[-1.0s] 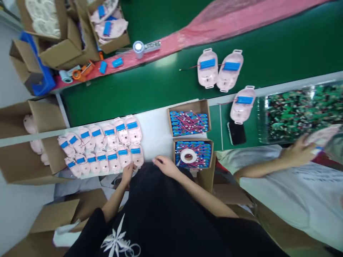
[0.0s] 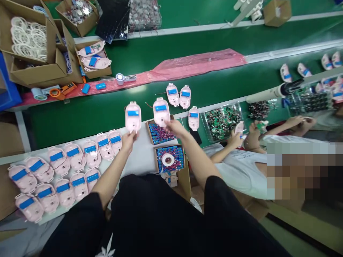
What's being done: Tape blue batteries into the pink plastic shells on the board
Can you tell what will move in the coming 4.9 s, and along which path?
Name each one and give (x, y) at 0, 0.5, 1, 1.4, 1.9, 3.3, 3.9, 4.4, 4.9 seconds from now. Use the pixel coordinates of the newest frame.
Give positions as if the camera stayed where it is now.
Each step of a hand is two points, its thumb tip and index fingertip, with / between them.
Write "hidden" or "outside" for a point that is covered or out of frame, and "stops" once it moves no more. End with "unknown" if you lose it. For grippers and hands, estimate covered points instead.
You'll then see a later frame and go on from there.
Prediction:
pink shell with blue battery: (133, 116) (144, 102) stops
pink shell with blue battery: (161, 112) (161, 95) stops
pink shell with blue battery: (105, 146) (105, 146) (105, 149) (111, 119) (117, 113) stops
pink shell with blue battery: (116, 142) (116, 142) (117, 143) (132, 114) (136, 104) stops
pink shell with blue battery: (79, 186) (79, 186) (79, 186) (79, 186) (79, 186) (79, 186) (87, 185) (78, 174) (81, 124)
pink shell with blue battery: (93, 179) (93, 179) (93, 179) (93, 179) (93, 179) (93, 179) (100, 179) (104, 156) (97, 118)
left hand: (137, 129)/(136, 133) (130, 136)/(131, 139) (114, 157)/(114, 159) (119, 131)/(117, 130) (106, 175)/(111, 180) (96, 163)/(96, 158) (87, 196)/(86, 200) (80, 192)/(80, 192) unknown
right hand: (162, 121)/(165, 126) (154, 136)/(153, 138) (120, 152)/(122, 155) (134, 122)/(134, 124) (123, 158)/(123, 161) (113, 164)/(116, 167) (105, 187)/(107, 189) (104, 169)/(108, 171) (88, 148)/(89, 150)

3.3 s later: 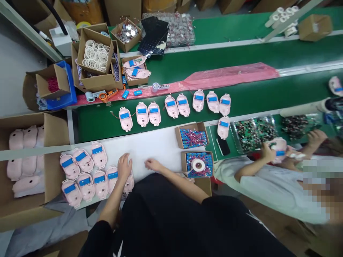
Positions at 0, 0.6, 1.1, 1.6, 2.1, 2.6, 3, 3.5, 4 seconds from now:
pink shell with blue battery: (113, 179) (116, 180) (112, 168) (118, 123) stops
pink shell with blue battery: (128, 183) (129, 176) (135, 154) (133, 118) stops
pink shell with blue battery: (84, 160) (84, 160) (84, 160) (84, 160) (84, 158) (86, 125) (95, 125) stops
pink shell with blue battery: (99, 154) (99, 154) (99, 154) (99, 154) (103, 154) (101, 124) (109, 122) stops
pink shell with blue battery: (87, 186) (87, 186) (87, 186) (87, 186) (87, 186) (87, 186) (87, 186) (103, 181) (119, 175)
pink shell with blue battery: (100, 184) (100, 184) (100, 184) (100, 184) (100, 184) (100, 184) (100, 184) (108, 175) (177, 152)
left hand: (132, 160)/(131, 155) (119, 191)/(118, 193) (117, 184)/(116, 184) unknown
right hand: (144, 163)/(146, 166) (134, 184)/(136, 186) (138, 166)/(140, 169) (123, 145)/(123, 147) (105, 160)/(107, 163) (101, 131)/(103, 135) (110, 175)/(114, 179) (116, 176)/(118, 178) (180, 162)/(179, 162)

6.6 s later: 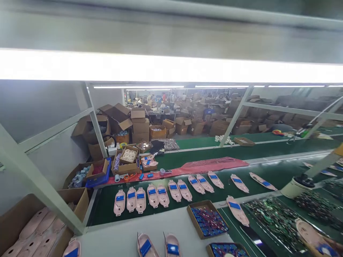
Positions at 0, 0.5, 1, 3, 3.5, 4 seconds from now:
pink shell with blue battery: hidden hidden (139, 248) (111, 201) stops
pink shell with blue battery: hidden hidden (166, 245) (123, 202) stops
pink shell with blue battery: outside outside outside outside (125, 195) (137, 186)
pink shell with blue battery: (72, 250) (72, 250) (72, 250) hidden outside (160, 184)

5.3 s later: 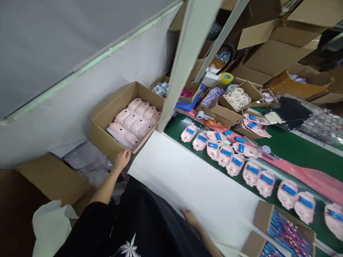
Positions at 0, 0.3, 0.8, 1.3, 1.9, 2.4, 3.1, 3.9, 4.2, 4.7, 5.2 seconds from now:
empty pink shell: (145, 129) (145, 129) (146, 127) (188, 164) (246, 196) (253, 200) (252, 204) stops
empty pink shell: (132, 139) (132, 139) (130, 130) (157, 153) (186, 164) (193, 167) (229, 191) (237, 196) stops
empty pink shell: hidden (139, 118) (139, 118) (139, 118) (139, 118) (139, 118) (139, 118) (139, 118) (139, 118) (135, 119) (198, 191)
empty pink shell: (117, 128) (117, 128) (117, 128) (117, 128) (117, 128) (117, 128) (117, 128) (117, 128) (117, 128) (120, 129) (146, 142)
left hand: (130, 153)/(130, 153) (134, 136)/(130, 132) (127, 131)/(126, 131) (147, 148)/(149, 151) (179, 158)/(179, 150) (190, 172)/(194, 168) (176, 174)/(180, 172) (147, 161)/(152, 157) (128, 131)/(128, 130) (118, 129)/(117, 123) unknown
right hand: (175, 201)/(185, 212) (146, 153)/(149, 161) (140, 131)/(142, 127) (194, 170)/(195, 169) (267, 205)/(273, 203) (244, 202)/(249, 201) (234, 199)/(233, 203) (157, 164)/(156, 164) (141, 136)/(140, 135) (134, 126)/(137, 117) (207, 188)/(210, 188)

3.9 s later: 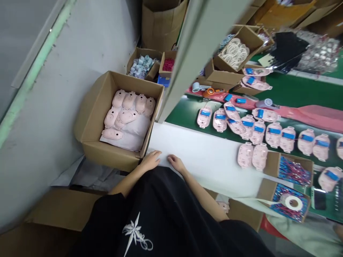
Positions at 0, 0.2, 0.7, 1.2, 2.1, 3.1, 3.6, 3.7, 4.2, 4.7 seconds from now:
empty pink shell: (129, 116) (129, 116) (126, 119) (216, 168) (237, 146) (234, 152) stops
empty pink shell: (112, 133) (112, 133) (115, 135) (148, 139) (219, 147) stops
empty pink shell: (111, 117) (111, 117) (111, 117) (111, 117) (111, 117) (111, 117) (113, 118) (112, 118) (96, 152) (160, 153)
empty pink shell: (122, 120) (122, 120) (122, 120) (122, 120) (122, 120) (122, 120) (122, 121) (122, 121) (112, 121) (186, 144)
left hand: (159, 160)/(161, 153) (124, 136)/(123, 134) (113, 136)/(108, 130) unknown
right hand: (169, 158)/(167, 158) (142, 138)/(141, 136) (129, 128)/(128, 116) (225, 164)/(226, 161) (234, 160)/(232, 155) (178, 148)/(174, 146) (123, 117)/(129, 115) (125, 119)/(127, 118) (111, 121)/(115, 119) (190, 153)/(184, 151)

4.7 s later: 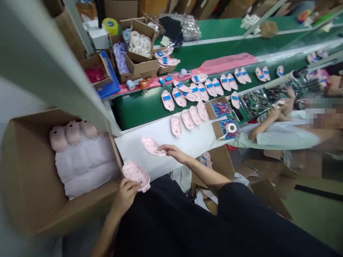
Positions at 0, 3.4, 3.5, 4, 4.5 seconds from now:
empty pink shell: (136, 175) (163, 132) stops
empty pink shell: (153, 147) (173, 127) stops
empty pink shell: (57, 138) hidden (138, 157) (132, 140) (134, 139)
empty pink shell: (73, 132) (165, 148) (160, 145) (146, 136) (147, 136)
right hand: (161, 152)/(156, 153) (167, 157)/(163, 156) (167, 153)/(162, 152) (154, 148)/(148, 142) (161, 143)/(156, 138)

